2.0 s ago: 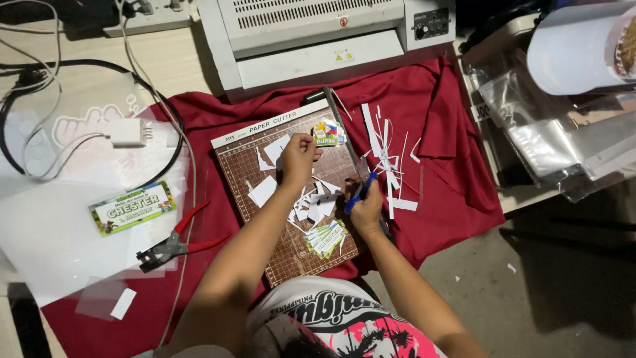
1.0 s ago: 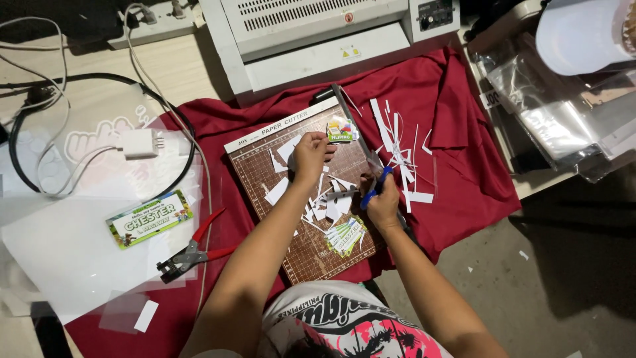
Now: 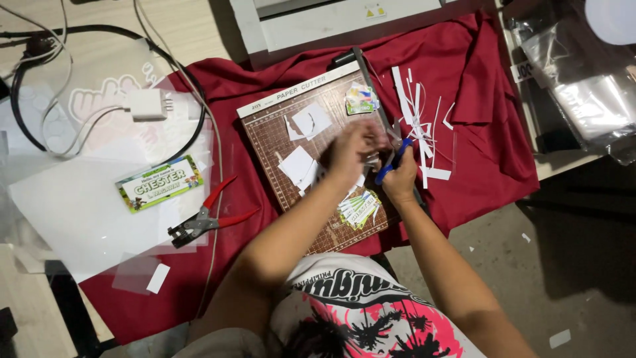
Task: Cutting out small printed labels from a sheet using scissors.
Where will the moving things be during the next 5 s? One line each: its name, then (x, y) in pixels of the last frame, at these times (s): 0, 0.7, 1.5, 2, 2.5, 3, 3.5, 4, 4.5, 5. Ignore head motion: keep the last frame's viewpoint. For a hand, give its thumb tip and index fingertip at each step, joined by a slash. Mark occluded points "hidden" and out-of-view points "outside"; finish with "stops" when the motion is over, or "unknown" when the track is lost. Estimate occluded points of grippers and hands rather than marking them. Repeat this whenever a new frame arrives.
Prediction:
blue-handled scissors: (388, 159) (388, 149) (389, 151) (403, 153) (419, 150) (449, 135) (481, 141) (476, 139) (478, 122) (501, 131)
ABC English label: (297, 165) (297, 165) (297, 165) (297, 165) (311, 154) (350, 156) (353, 150) (352, 154) (358, 147) (364, 149)
bunch of white paper scraps: (353, 179) (354, 171) (358, 170) (361, 169) (351, 153) (383, 142) (383, 142) (383, 142) (383, 140) (376, 139)
left hand: (363, 124)/(374, 126) (368, 124)/(382, 123) (369, 120)/(379, 110) (364, 149)/(349, 125) (352, 172)/(344, 146) (366, 165)/(358, 133) (364, 175)/(356, 135) (361, 176)/(348, 140) (400, 156)/(374, 123) (367, 154)/(368, 145)
right hand: (377, 158)/(393, 143) (382, 155)/(388, 144) (381, 160)/(384, 146) (389, 162)/(392, 158) (397, 155)/(399, 134) (420, 141)/(429, 131) (453, 159)/(480, 145) (448, 162)/(472, 151) (453, 153)/(473, 135) (435, 164)/(424, 120)

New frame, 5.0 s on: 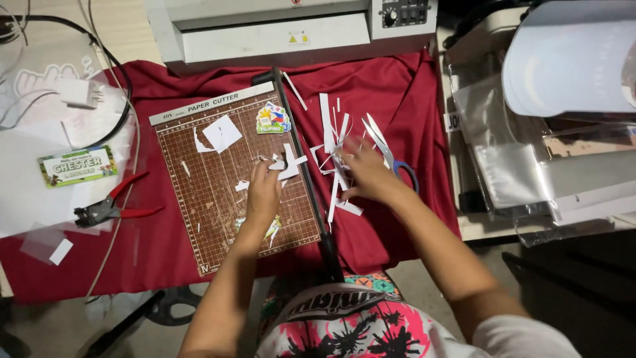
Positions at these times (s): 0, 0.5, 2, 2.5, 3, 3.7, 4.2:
ABC English label: (259, 175) (265, 178) (267, 168) (229, 167) (171, 174) (213, 182) (213, 182)
bunch of white paper scraps: (283, 164) (305, 139) (379, 149) stops
bunch of long white paper strips: (336, 157) (372, 144) (385, 143) stops
left hand: (278, 177)/(281, 168) (306, 140)/(302, 130) (279, 179)/(254, 168) (209, 168)/(218, 169) (155, 183)/(157, 180) (240, 129)/(201, 111) (255, 146)/(254, 136)
right hand: (345, 199)/(336, 151) (378, 148)/(374, 145) (294, 158)/(291, 140) (350, 149)/(350, 144) (227, 203)/(206, 183) (388, 181)/(391, 176) (412, 196)/(412, 190)

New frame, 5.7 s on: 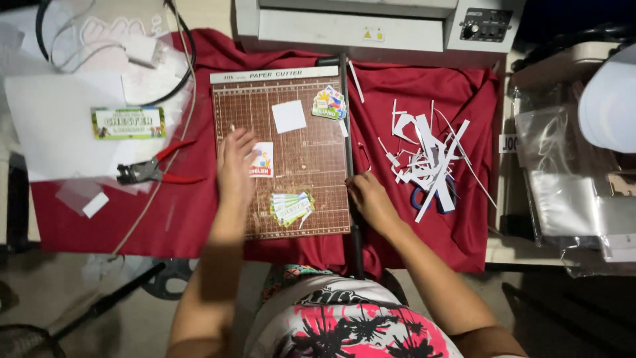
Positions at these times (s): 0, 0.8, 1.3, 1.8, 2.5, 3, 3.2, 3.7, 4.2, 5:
blue-handled scissors: (432, 184) (432, 184) (432, 184) (432, 184) (432, 184) (432, 184) (418, 166) (417, 167) (412, 172) (425, 168)
bunch of long white paper strips: (435, 157) (435, 157) (435, 157) (435, 157) (439, 143) (402, 131) stops
left hand: (228, 135)/(242, 129) (349, 136)/(355, 125) (361, 129)/(358, 127) (394, 136)/(395, 129) (294, 132)/(284, 110) (293, 128)/(286, 104) (293, 131)/(286, 105) (294, 137)/(293, 113) (288, 138)/(305, 118) (392, 172)/(393, 168)
right hand: (351, 190)/(349, 181) (385, 150)/(384, 141) (387, 187)/(387, 180) (397, 199)/(400, 178) (439, 178)/(448, 175) (428, 177)/(437, 174) (404, 186)/(427, 175) (440, 181)/(409, 171) (431, 196)/(394, 183) (412, 195)/(400, 184)

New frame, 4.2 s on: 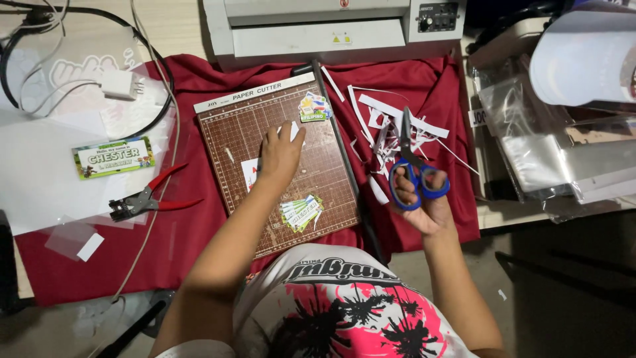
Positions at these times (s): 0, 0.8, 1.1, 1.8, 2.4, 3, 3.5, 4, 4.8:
blue-handled scissors: (410, 162) (417, 159) (439, 158) (465, 162) (409, 163) (392, 175) (388, 133) (401, 121) (424, 126)
MAPEH label with music notes: (289, 133) (296, 137) (296, 137) (296, 137) (294, 138) (292, 144) (327, 179) (358, 197) (350, 179)
left hand: (288, 148)/(302, 127) (393, 164)/(392, 161) (422, 174)/(425, 159) (398, 154)/(400, 130) (296, 152)/(289, 125) (300, 148)/(300, 129) (326, 170)/(333, 154) (347, 204)/(355, 196) (348, 186)/(347, 183)
right hand: (435, 179)/(398, 173) (416, 182)/(401, 175) (432, 178)/(421, 171) (460, 171)/(445, 170) (403, 175)/(391, 177) (382, 194)/(374, 193) (353, 172)/(360, 154) (378, 168)/(373, 150) (381, 181)/(389, 161)

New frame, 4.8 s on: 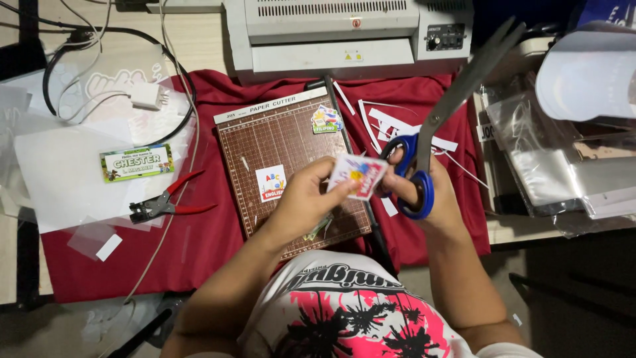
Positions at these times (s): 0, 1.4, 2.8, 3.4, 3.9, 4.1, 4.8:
blue-handled scissors: (427, 134) (368, 203) (373, 200) (373, 200) (371, 201) (369, 202) (360, 207)
MAPEH label with music notes: (357, 177) (336, 156) (340, 153) (343, 155) (350, 163) (347, 163) (329, 171)
left hand: (355, 186)/(353, 183) (339, 166)/(343, 150) (343, 160)/(348, 148) (345, 161)/(351, 151) (352, 170)/(357, 158) (350, 170)/(355, 159) (333, 176)/(340, 163)
right hand: (386, 181)/(394, 163) (374, 277)/(345, 226) (375, 267)/(360, 223) (365, 256)/(360, 226) (371, 260)/(354, 227) (367, 256)/(353, 227) (360, 273)/(341, 227)

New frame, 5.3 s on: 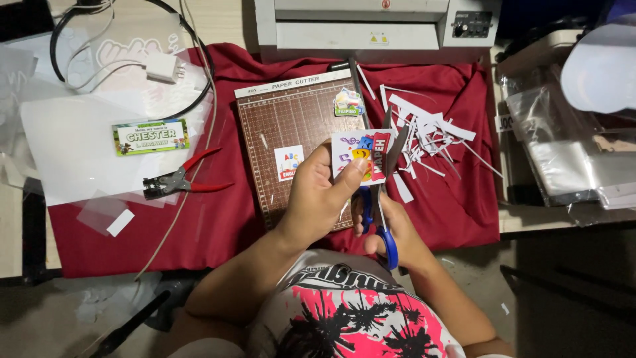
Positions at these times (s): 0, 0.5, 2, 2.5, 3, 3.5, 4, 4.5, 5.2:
blue-handled scissors: (380, 189) (368, 194) (377, 170) (383, 167) (376, 168) (375, 166) (377, 165) (382, 175) (381, 173)
MAPEH label with music notes: (361, 157) (349, 161) (358, 156) (356, 146) (341, 135) (343, 139) (342, 136) (341, 132) (344, 125)
left hand: (361, 164)/(366, 155) (348, 168)/(355, 154) (360, 164)/(363, 159) (359, 152)/(354, 144) (343, 144)/(344, 138) (347, 148)/(348, 150) (344, 146)/(346, 138) (341, 140)/(347, 133) (339, 128)/(348, 121)
right hand: (375, 252)/(352, 201) (356, 253)/(343, 212) (365, 230)/(345, 192) (384, 211)/(355, 194) (379, 233)/(349, 176) (375, 231)/(346, 170) (382, 237)/(352, 183) (384, 232)/(367, 189) (382, 228)/(368, 188)

